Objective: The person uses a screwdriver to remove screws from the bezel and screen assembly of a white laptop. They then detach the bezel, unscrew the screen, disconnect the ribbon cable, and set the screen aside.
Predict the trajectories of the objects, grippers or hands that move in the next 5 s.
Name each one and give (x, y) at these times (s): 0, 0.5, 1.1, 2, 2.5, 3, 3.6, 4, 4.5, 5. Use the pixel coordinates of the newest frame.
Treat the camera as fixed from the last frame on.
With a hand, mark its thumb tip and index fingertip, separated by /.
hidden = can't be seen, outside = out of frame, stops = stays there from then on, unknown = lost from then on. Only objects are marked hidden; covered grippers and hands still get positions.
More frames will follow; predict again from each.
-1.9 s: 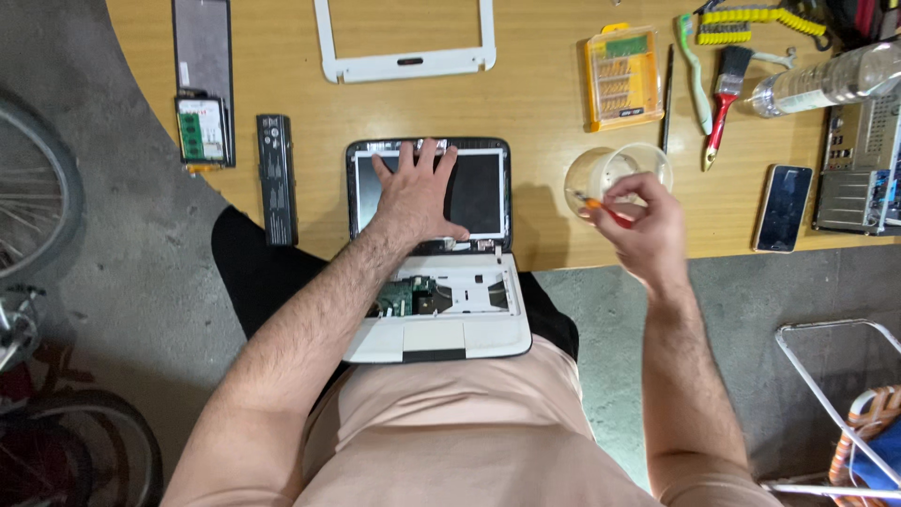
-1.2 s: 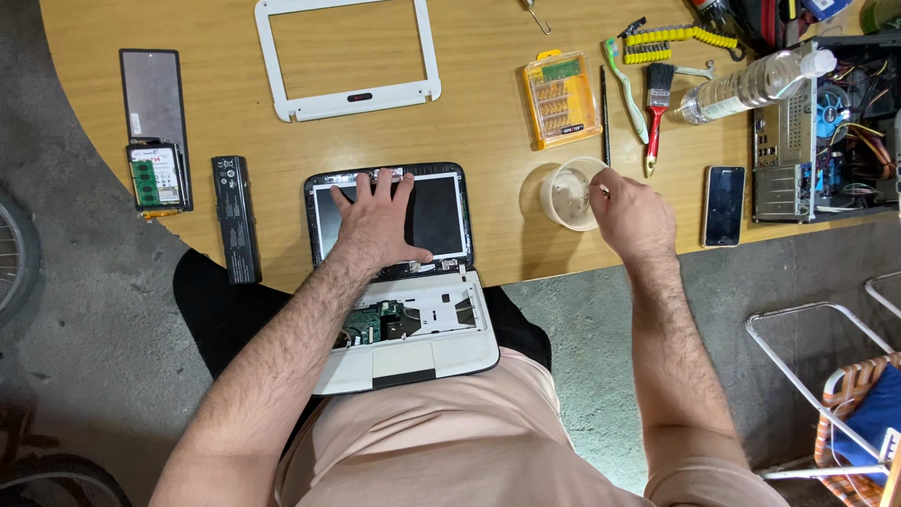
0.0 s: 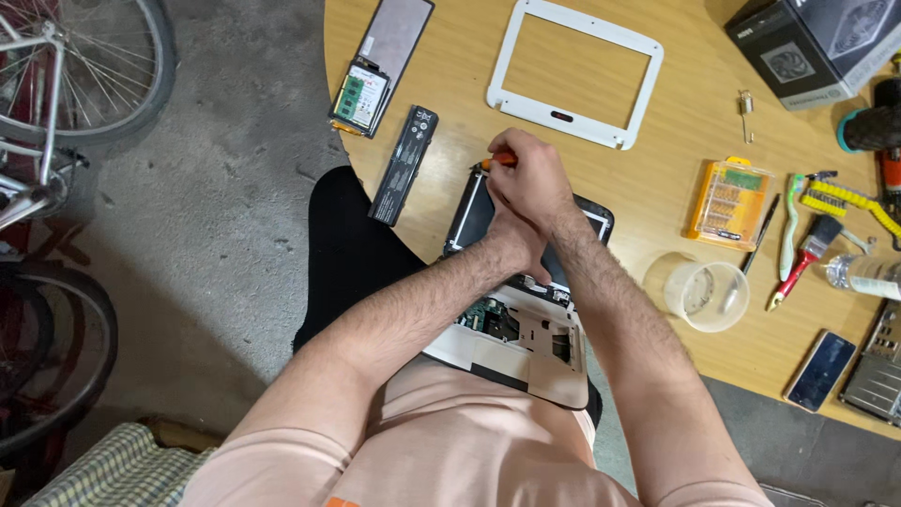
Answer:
right hand: (494, 167)/(491, 152) (496, 169)/(497, 158) (492, 166)/(486, 153) (476, 170)/(464, 162) (488, 160)/(490, 147) (483, 167)/(474, 154) (489, 158)/(490, 149) (490, 165)/(485, 151) (489, 165)/(483, 154) (495, 167)/(500, 162)

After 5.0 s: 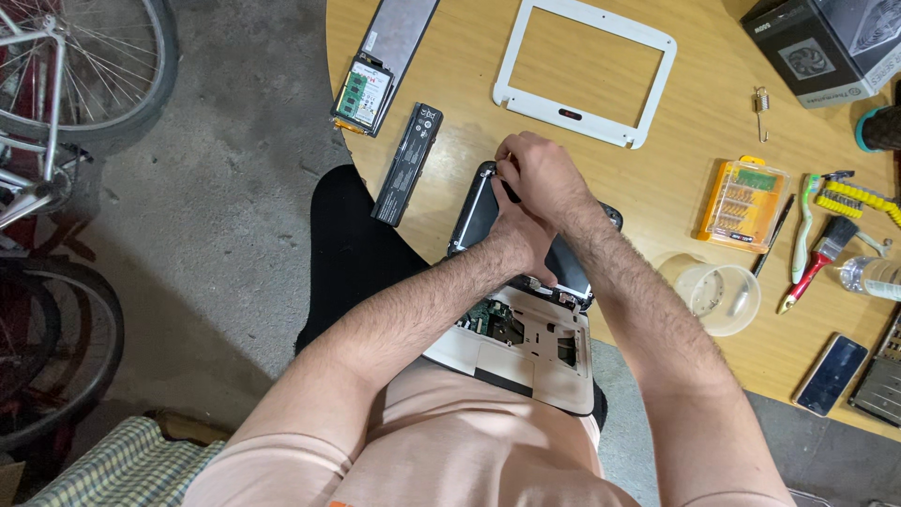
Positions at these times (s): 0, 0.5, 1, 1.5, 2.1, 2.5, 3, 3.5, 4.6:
red and orange screwdriver: hidden hidden (502, 164) (619, 229) (626, 268) (629, 290) (634, 316) (619, 288) (636, 261)
small white laptop: (525, 289) (525, 289) (525, 289) (525, 289) (525, 289) (525, 289) (519, 287) (521, 275) (539, 238)
LCD screen panel: (535, 232) (535, 232) (535, 232) (535, 232) (535, 232) (535, 232) (535, 234) (539, 213) (557, 182)
left hand: (549, 283)/(550, 219) (550, 283)/(549, 220) (548, 281)/(549, 219) (556, 286)/(573, 209) (562, 278)/(583, 189) (486, 215)/(488, 199) (467, 235)/(464, 215) (454, 215)/(464, 204) (475, 183)/(485, 166)
right hand: (500, 166)/(505, 161) (500, 167)/(501, 163) (503, 162)/(503, 157) (607, 230)/(610, 207) (748, 320)/(750, 311) (753, 308)/(753, 322) (615, 314)/(619, 300) (612, 277)/(610, 267) (624, 243)/(642, 231)

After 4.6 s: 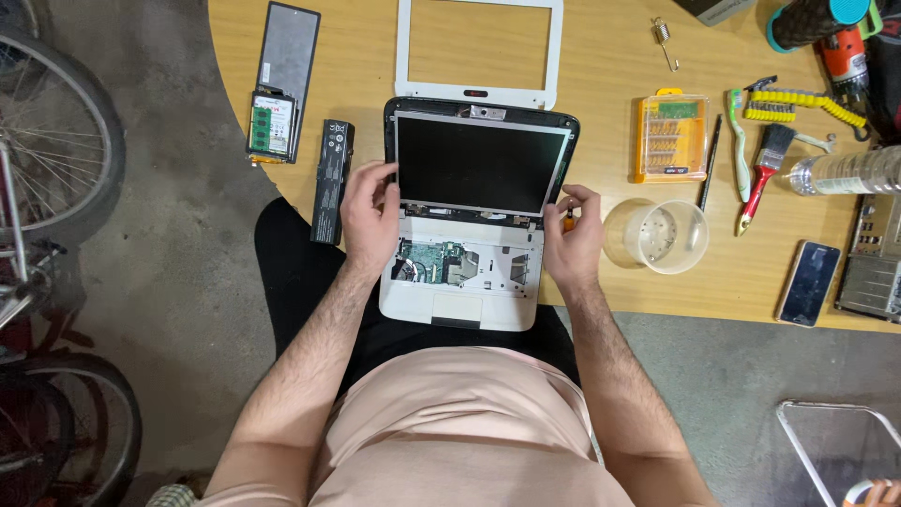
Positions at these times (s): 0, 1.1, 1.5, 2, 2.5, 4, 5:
red and orange screwdriver: (569, 221) (614, 175) (626, 152) (626, 144) (624, 147) (582, 167) (585, 203)
LCD screen panel: (479, 163) (474, 164) (474, 165) (473, 165) (473, 168) (474, 172) (477, 194)
left hand: (392, 186)/(395, 166) (437, 208)/(451, 117) (438, 206)/(458, 116) (439, 204)/(464, 120) (439, 202)/(470, 124) (390, 163)/(391, 167) (378, 189)/(396, 183)
right hand: (554, 206)/(567, 191) (598, 171)/(637, 165) (618, 141)/(644, 146) (619, 130)/(644, 134) (622, 133)/(648, 133) (562, 162)/(567, 146) (552, 197)/(564, 187)

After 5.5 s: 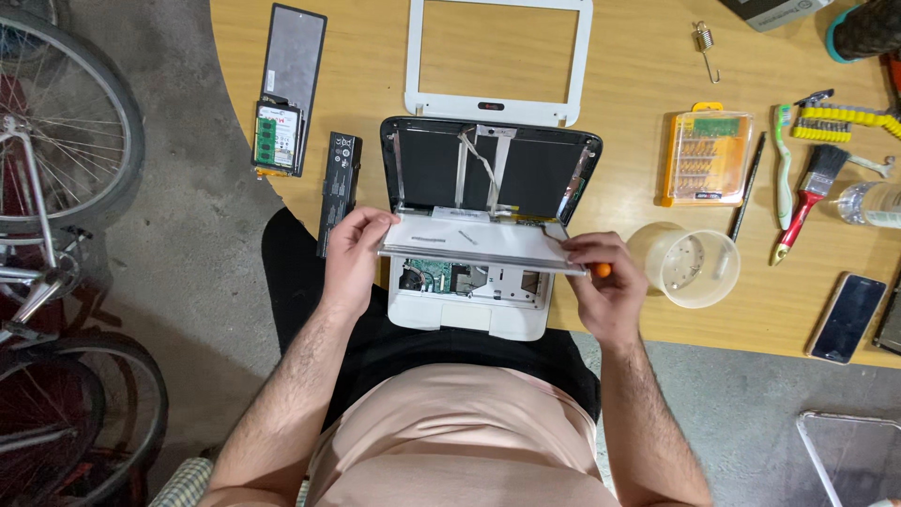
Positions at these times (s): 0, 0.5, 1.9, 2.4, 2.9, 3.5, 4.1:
red and orange screwdriver: (601, 269) (588, 281) (499, 326) (498, 325) (495, 328) (495, 334) (494, 337)
LCD screen panel: (480, 244) (475, 253) (474, 265) (471, 263) (469, 266) stops
left hand: (381, 217)/(393, 220) (392, 234)/(392, 230) (502, 226)/(490, 227) (506, 225)/(500, 220) stops
right hand: (560, 257)/(573, 258) (566, 299)/(559, 257) (502, 296)/(498, 310) (499, 294)/(485, 309) (495, 300)/(484, 316) (496, 307)/(484, 329) (494, 309)/(484, 334)

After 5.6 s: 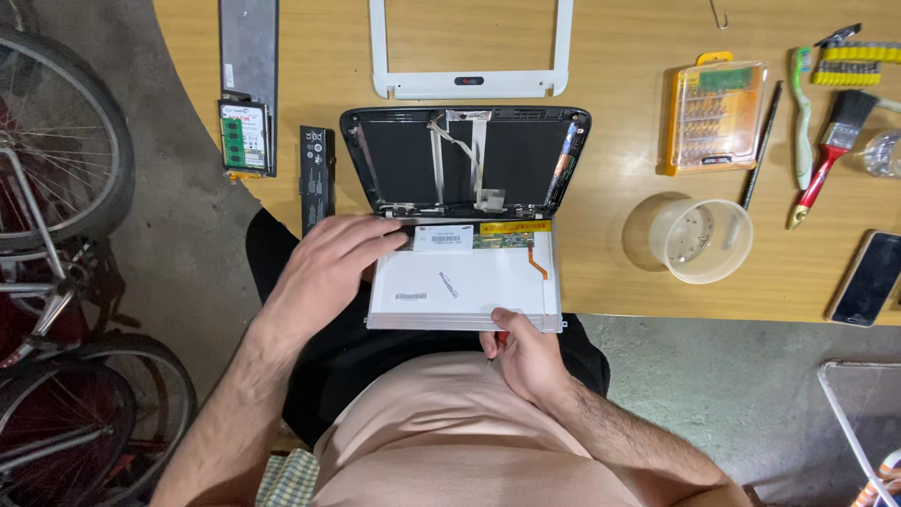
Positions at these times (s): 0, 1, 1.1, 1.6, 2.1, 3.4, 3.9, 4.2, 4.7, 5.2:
red and orange screwdriver: (500, 339) (570, 319) (575, 317) (634, 299) outside (563, 230) (512, 243) stops
LCD screen panel: (465, 275) (458, 284) (458, 283) (485, 256) outside (468, 72) stops
display ribbon cable: (470, 158) (470, 158) (470, 158) (470, 158) (470, 158) (470, 158) (464, 162) (452, 168) stops
left hand: (353, 252)/(403, 235) (354, 280)/(370, 281) (348, 278)/(364, 281) (357, 306)/(347, 254) outside (405, 222)/(409, 231) (469, 219)/(481, 204) (474, 222)/(483, 202) (470, 239)/(481, 214) (477, 241)/(483, 215)
right hand: (495, 314)/(494, 334) (538, 313)/(538, 303) (544, 308)/(543, 297) (600, 284)/(594, 269) outside (536, 216)/(543, 205) (492, 229)/(485, 223) (486, 238)/(479, 230) (473, 236)/(479, 231) (484, 229)/(482, 228)

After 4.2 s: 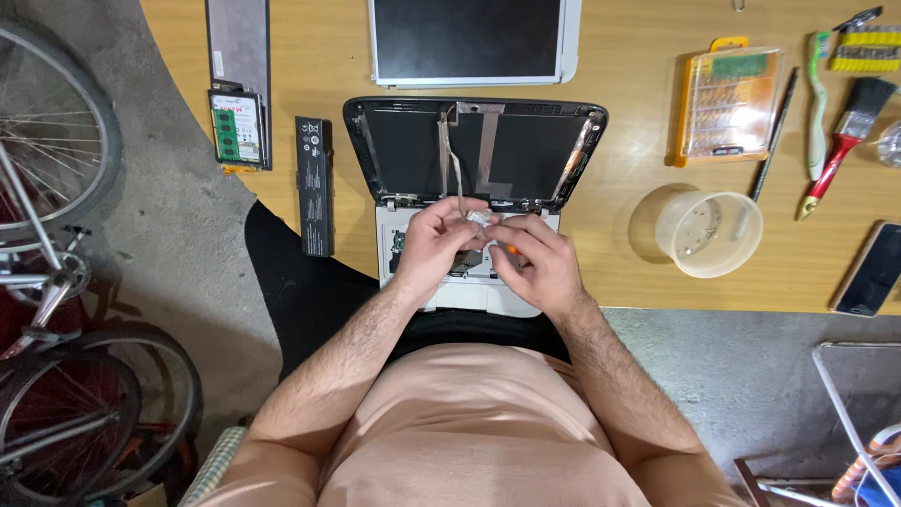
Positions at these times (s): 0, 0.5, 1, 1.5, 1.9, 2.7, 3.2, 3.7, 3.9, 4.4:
red and orange screwdriver: (512, 249) (510, 249) (513, 243) (518, 234) (519, 233) (519, 233) (523, 232) (525, 222) (524, 225) (547, 224)
left hand: (479, 224)/(487, 203) (475, 240)/(485, 214) (482, 243)/(488, 217) (483, 244)/(484, 214) (480, 242)/(483, 213) (484, 242)/(482, 213) (487, 240)/(483, 215) (488, 232)/(477, 226) (489, 232)/(493, 223) (488, 225)/(494, 217)
right hand: (491, 242)/(484, 235) (478, 240)/(485, 236) (489, 232)/(488, 232) (496, 229)/(492, 235) (495, 228)/(490, 231) (497, 228)/(493, 229) (498, 227)/(497, 229) (500, 216)/(496, 219) (501, 219)/(498, 221) (559, 202)/(530, 212)

